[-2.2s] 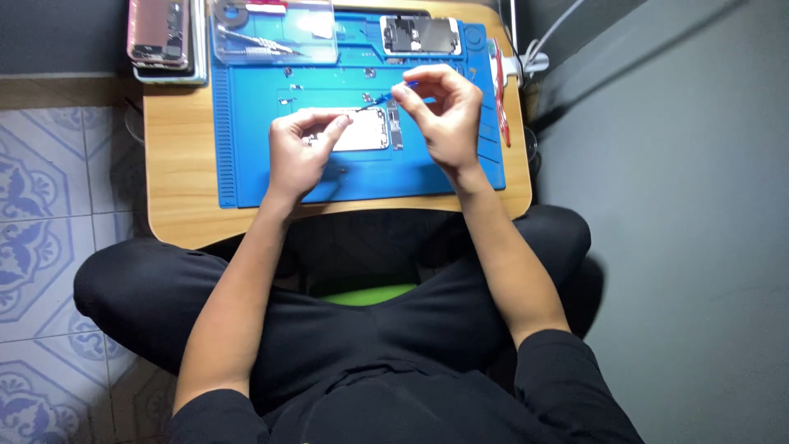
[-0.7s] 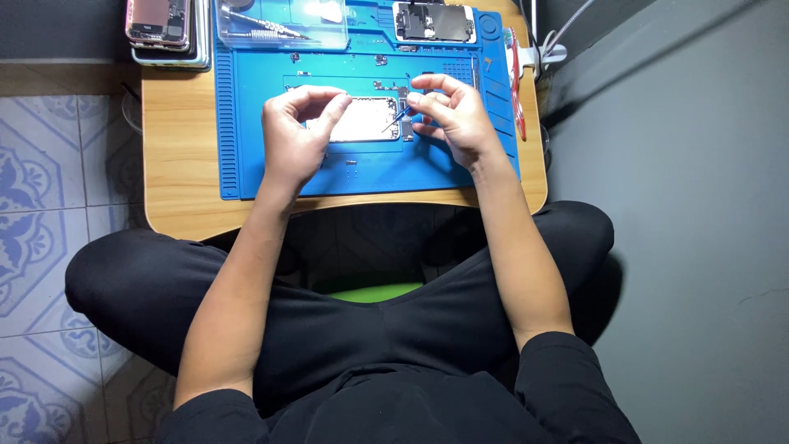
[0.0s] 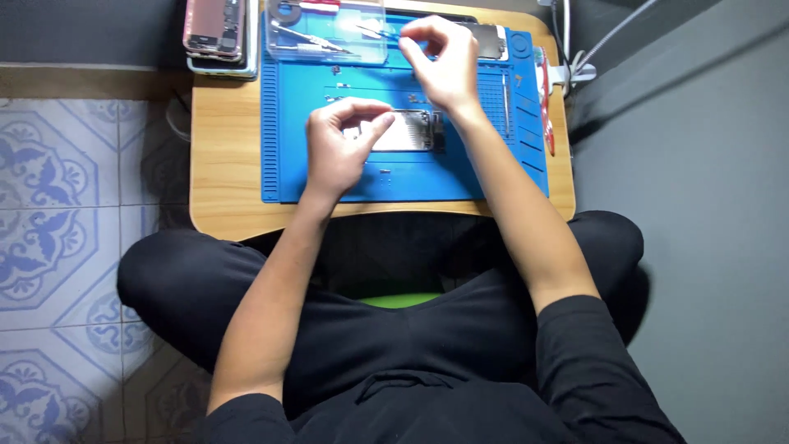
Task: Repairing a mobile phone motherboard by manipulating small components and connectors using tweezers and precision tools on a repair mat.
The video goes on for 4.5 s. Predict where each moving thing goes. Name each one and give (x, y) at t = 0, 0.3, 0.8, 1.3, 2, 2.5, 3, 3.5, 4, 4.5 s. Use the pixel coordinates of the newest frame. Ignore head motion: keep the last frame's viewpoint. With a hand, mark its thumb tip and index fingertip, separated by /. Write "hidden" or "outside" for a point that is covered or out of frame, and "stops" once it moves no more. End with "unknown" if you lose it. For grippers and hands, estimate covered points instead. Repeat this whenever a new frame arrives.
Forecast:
small blue screwdriver: (390, 36) (316, 12) (311, 19) stops
metal tweezers: (507, 105) (507, 105) (507, 105) (507, 105) (501, 97) (496, 89) (487, 80) (459, 99) (454, 98) (451, 98)
left hand: (389, 120)/(390, 112) (388, 119)/(387, 110) (394, 119)/(391, 111) (396, 124)/(389, 120) (400, 126)/(392, 126) (400, 124)/(395, 124) (404, 137)/(397, 130) stops
right hand: (403, 39)/(399, 38) (336, 26)/(333, 22) (359, 24)/(359, 15) (513, 103)/(513, 98) (503, 104)/(503, 98) (524, 86)/(489, 65) (480, 85)/(477, 79) (447, 110)/(450, 96) (443, 102)/(445, 94) (441, 103)/(443, 93)

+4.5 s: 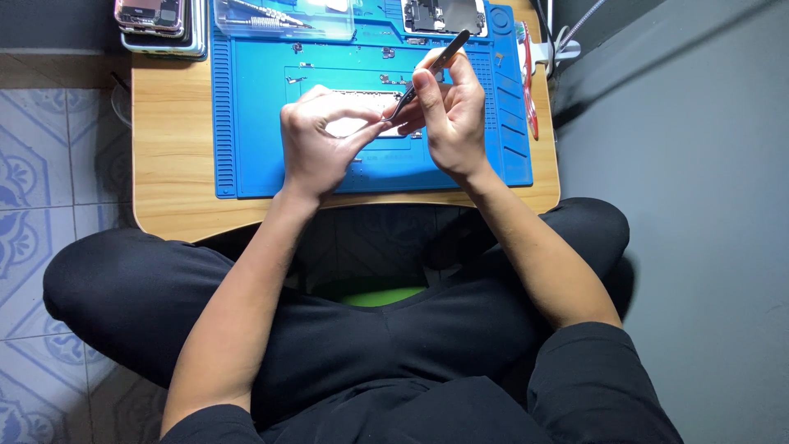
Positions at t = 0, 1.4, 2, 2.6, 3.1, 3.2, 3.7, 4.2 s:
metal tweezers: (429, 74) (430, 83) (437, 19) (411, 8) stops
left hand: (385, 125)/(378, 114) (380, 123)/(380, 116) (362, 121)/(360, 114) stops
right hand: (417, 80)/(419, 69) (416, 89)/(420, 82) (422, 19)/(424, 19) (394, 9)/(398, 9) stops

